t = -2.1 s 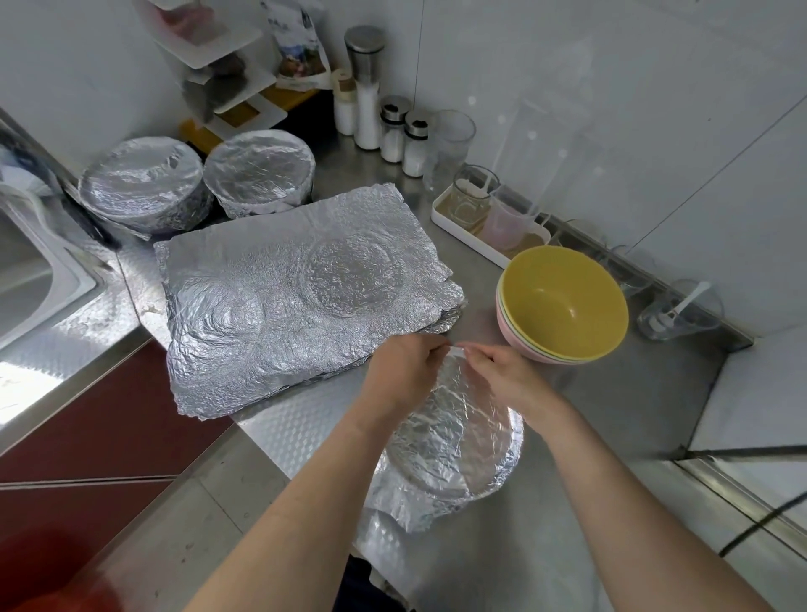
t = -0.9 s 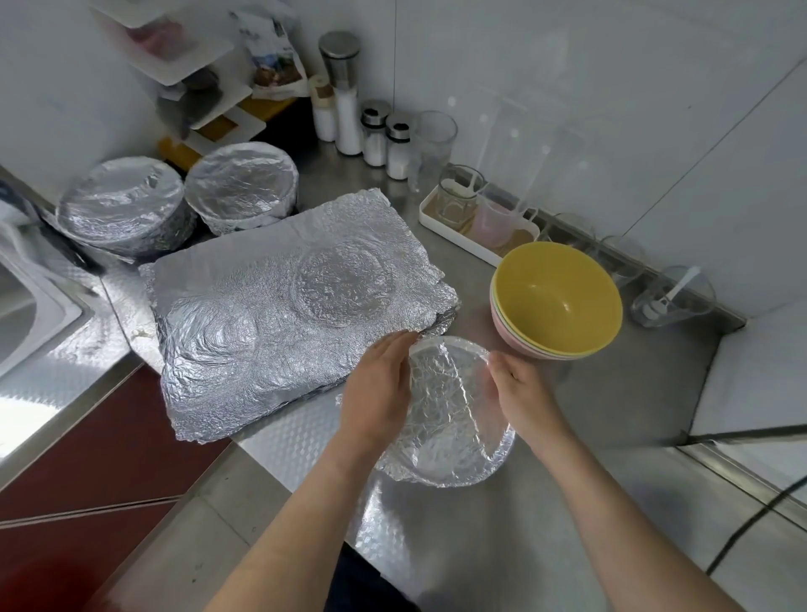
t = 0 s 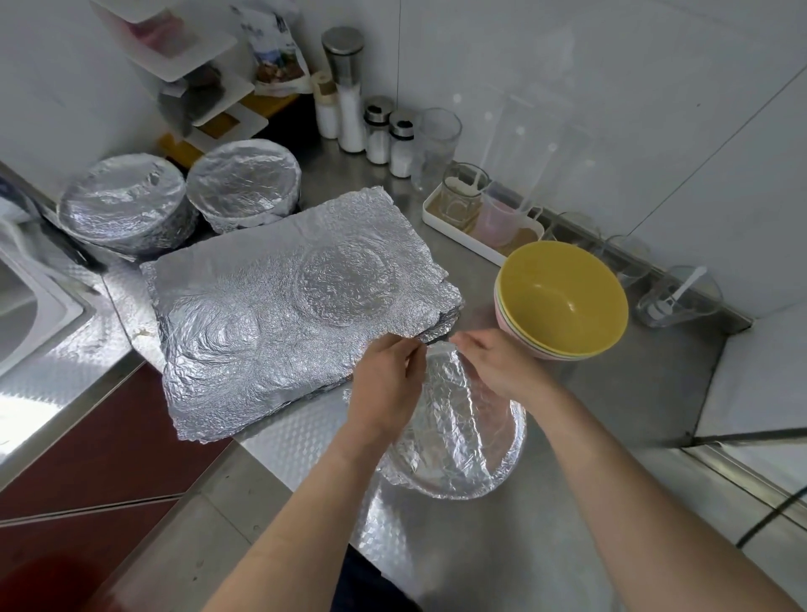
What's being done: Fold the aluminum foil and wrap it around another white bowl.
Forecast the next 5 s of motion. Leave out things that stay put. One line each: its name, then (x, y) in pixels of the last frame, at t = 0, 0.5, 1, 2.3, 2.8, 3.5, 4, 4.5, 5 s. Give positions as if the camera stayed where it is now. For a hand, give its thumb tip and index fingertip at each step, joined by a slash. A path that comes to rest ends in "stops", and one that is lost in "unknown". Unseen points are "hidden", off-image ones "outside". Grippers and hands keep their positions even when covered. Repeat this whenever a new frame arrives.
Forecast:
foil-wrapped white bowl: (454, 423) (455, 426) (458, 422) (452, 444) (451, 447) (448, 449) (447, 447) (437, 447) (431, 450)
left hand: (419, 343)/(423, 357) (425, 346)/(433, 343) (405, 358)/(400, 336) (396, 372)/(398, 369) (404, 371)/(412, 360) (396, 376)/(410, 396) (387, 385)/(397, 391) (388, 383)/(391, 363) (392, 397)/(380, 371)
right hand: (455, 330)/(460, 358) (446, 341)/(435, 351) (489, 354)/(498, 381) (419, 360)/(408, 357) (435, 361)/(423, 368) (457, 360)/(475, 393) (451, 359)/(435, 360) (442, 365)/(436, 356) (423, 346)/(419, 359)

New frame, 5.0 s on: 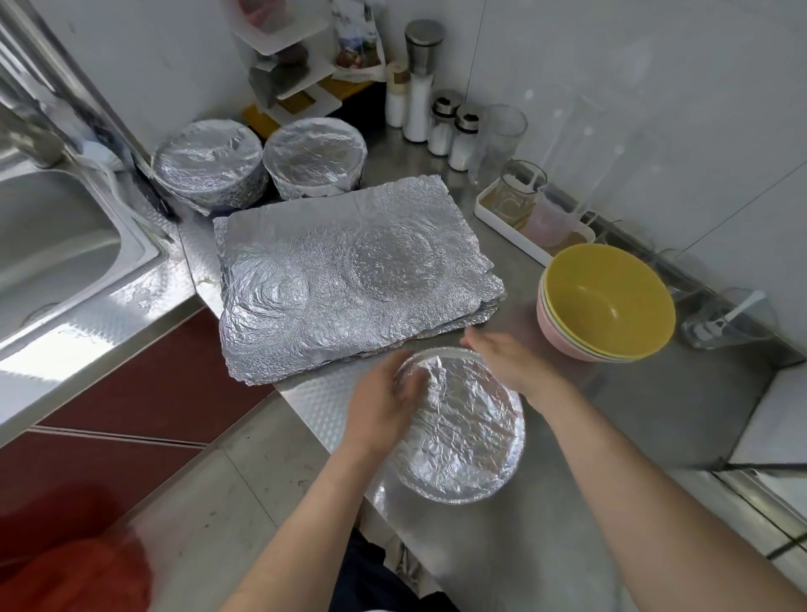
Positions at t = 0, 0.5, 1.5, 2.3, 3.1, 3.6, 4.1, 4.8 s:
foil-wrapped white bowl: (458, 425) (457, 428) (452, 425) (456, 355) (404, 280) (381, 278) (434, 239) (427, 188)
stack of aluminum foil sheets: (352, 278) (352, 278) (352, 278) (352, 297) (375, 359) (375, 359) (393, 356) (365, 240)
left hand: (428, 367)/(418, 343) (416, 363)/(420, 360) (410, 353)/(412, 339) (352, 393)/(366, 389) (317, 264)/(321, 252) (318, 250)/(333, 270) (349, 259)/(360, 272) (346, 173)/(360, 173)
right hand: (464, 325)/(455, 340) (443, 334)/(444, 348) (461, 336)/(450, 334) (493, 323)/(479, 328) (457, 252)/(445, 277) (433, 260)/(418, 272) (488, 225)/(469, 243) (468, 186)/(456, 191)

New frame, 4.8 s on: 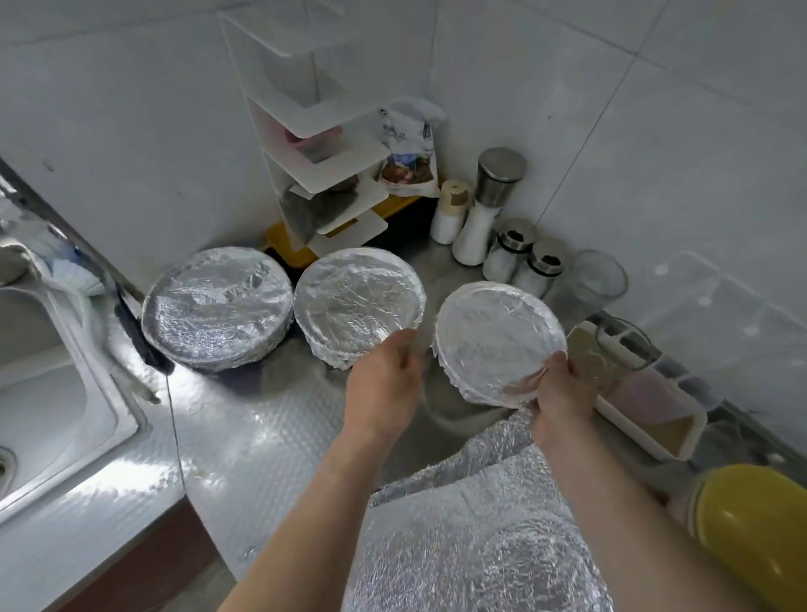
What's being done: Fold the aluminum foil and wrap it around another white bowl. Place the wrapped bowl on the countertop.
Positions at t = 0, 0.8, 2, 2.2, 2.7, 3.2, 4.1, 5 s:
foil-wrapped white bowl: (497, 343) (477, 294) (441, 263) stops
foil-wrapped white bowl: (359, 304) (356, 304) (333, 306) (341, 324) stops
aluminum foil sheet: hidden hidden hidden hidden (448, 584) (458, 558) (548, 487) outside
left hand: (409, 345)/(424, 339) (403, 340)/(393, 350) (393, 325)/(391, 316) (449, 409)/(432, 401) (355, 474)/(367, 449) (337, 479)/(349, 446) (344, 435)/(402, 419) outside
right hand: (554, 350)/(534, 350) (517, 305)/(506, 310) (465, 296)/(470, 297) (459, 396)/(459, 350) (494, 452)/(476, 396) (545, 567)/(575, 528) (548, 512)/(566, 475) outside

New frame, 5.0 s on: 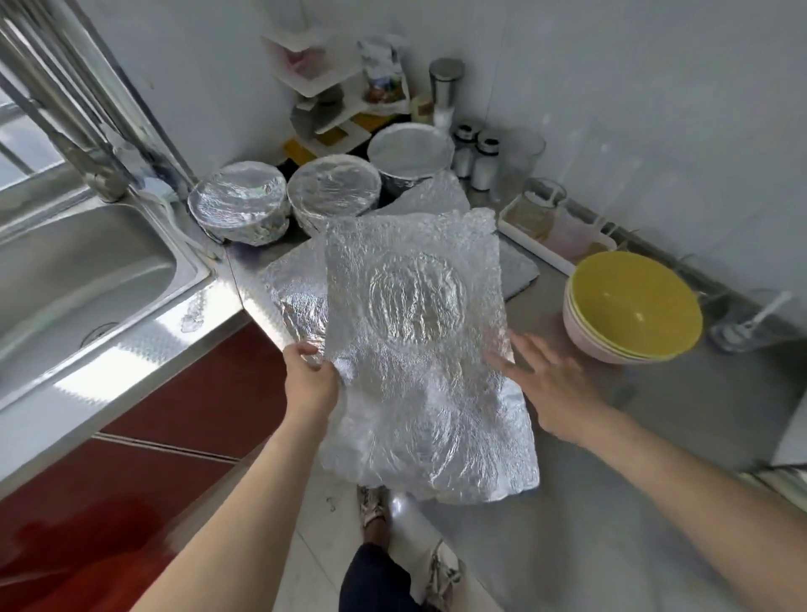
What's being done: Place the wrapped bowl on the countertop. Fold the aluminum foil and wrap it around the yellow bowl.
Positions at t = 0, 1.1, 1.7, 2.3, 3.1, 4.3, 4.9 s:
aluminum foil sheet: (422, 357) (436, 323) (442, 309) (434, 309) (428, 316) (430, 309) (422, 305)
left hand: (325, 366)/(317, 351) (362, 391)/(368, 364) (368, 375)/(366, 369) (361, 373)/(342, 380) (370, 374)/(362, 322) (436, 374)/(419, 334) (353, 310)/(331, 288)
right hand: (548, 393)/(487, 343) (537, 363)/(560, 385) (530, 350)/(542, 369) (525, 337)/(530, 354) (511, 361)/(527, 339) (479, 365)/(497, 329) (508, 324)/(508, 332)

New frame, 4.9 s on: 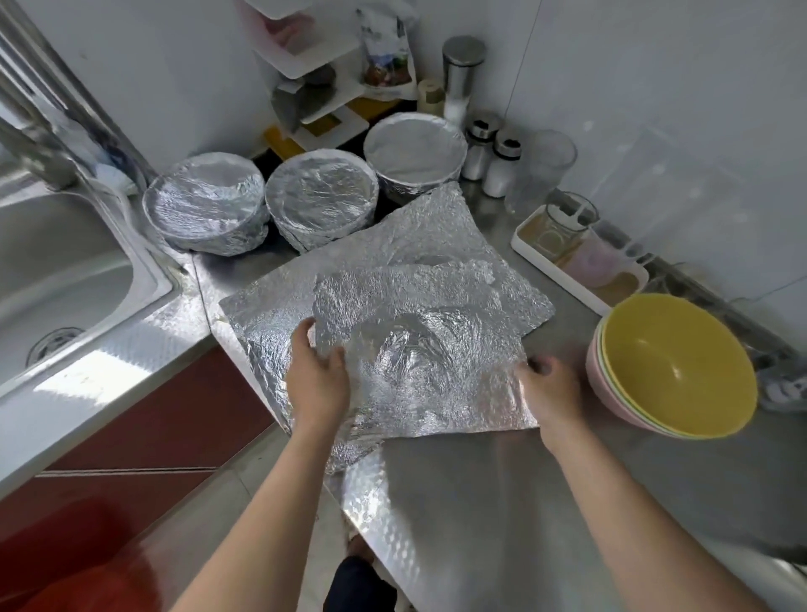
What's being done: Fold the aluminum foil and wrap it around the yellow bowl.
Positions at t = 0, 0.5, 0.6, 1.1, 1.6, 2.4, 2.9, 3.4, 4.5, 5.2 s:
aluminum foil sheet: (422, 353) (412, 348) (421, 357) (406, 366) (411, 367) (404, 364) (389, 348) (366, 280) (657, 299) (520, 425)
yellow bowl: (677, 365) (677, 365) (677, 365) (679, 365) (733, 317) (588, 346) (575, 368) (527, 382) (508, 408) (509, 498)
left hand: (339, 347)/(313, 318) (323, 353)/(290, 313) (370, 356)/(362, 312) (464, 401)/(447, 360) (652, 380)/(608, 336) (450, 413)/(457, 376) (415, 381)/(423, 367) (374, 291)/(387, 258) (458, 401)/(433, 374) (356, 389)/(386, 410)
right hand: (520, 365)/(518, 373) (539, 346)/(545, 319) (570, 350)/(592, 313) (609, 366)/(622, 405) (709, 344)/(708, 379) (568, 399)/(588, 428) (564, 423)/(554, 431) (493, 448)/(500, 425) (661, 340)/(643, 331) (584, 456)/(522, 402)

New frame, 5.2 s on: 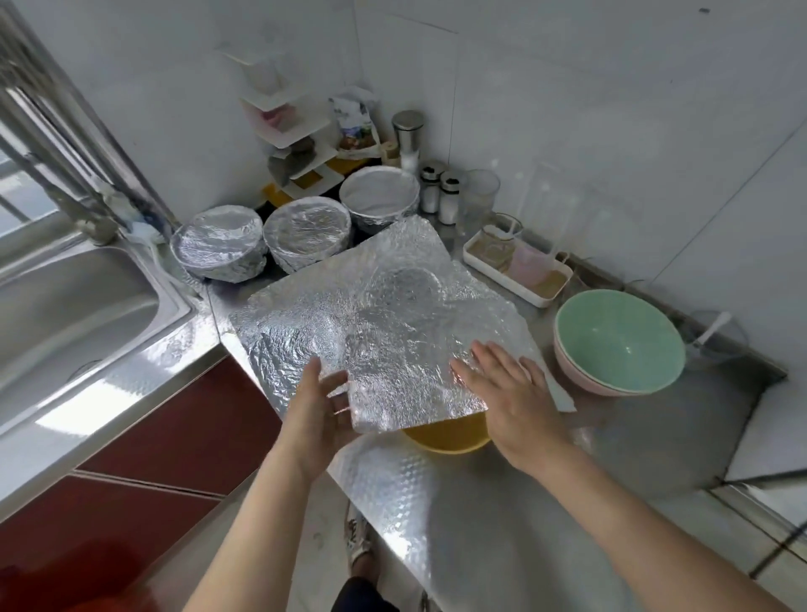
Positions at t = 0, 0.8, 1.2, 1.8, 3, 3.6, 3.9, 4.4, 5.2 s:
aluminum foil sheet: (441, 363) (435, 393) (440, 396) (436, 400) (421, 396) (418, 395) (419, 391) (425, 393) (428, 407)
left hand: (328, 359)/(356, 381) (356, 427)/(321, 377) (377, 403)/(371, 354) (446, 453)/(446, 424) (431, 452)/(430, 439) (441, 455)/(439, 432) (438, 458)/(439, 434) (378, 425)/(342, 387) (367, 443)/(359, 411)
right hand: (500, 392)/(456, 362) (521, 417)/(529, 392) (522, 408)/(522, 400) (491, 386)/(497, 377) (507, 362)/(516, 350) (507, 363)/(518, 347) (489, 365)/(509, 328) (468, 414)/(506, 363) (498, 414)/(526, 378)

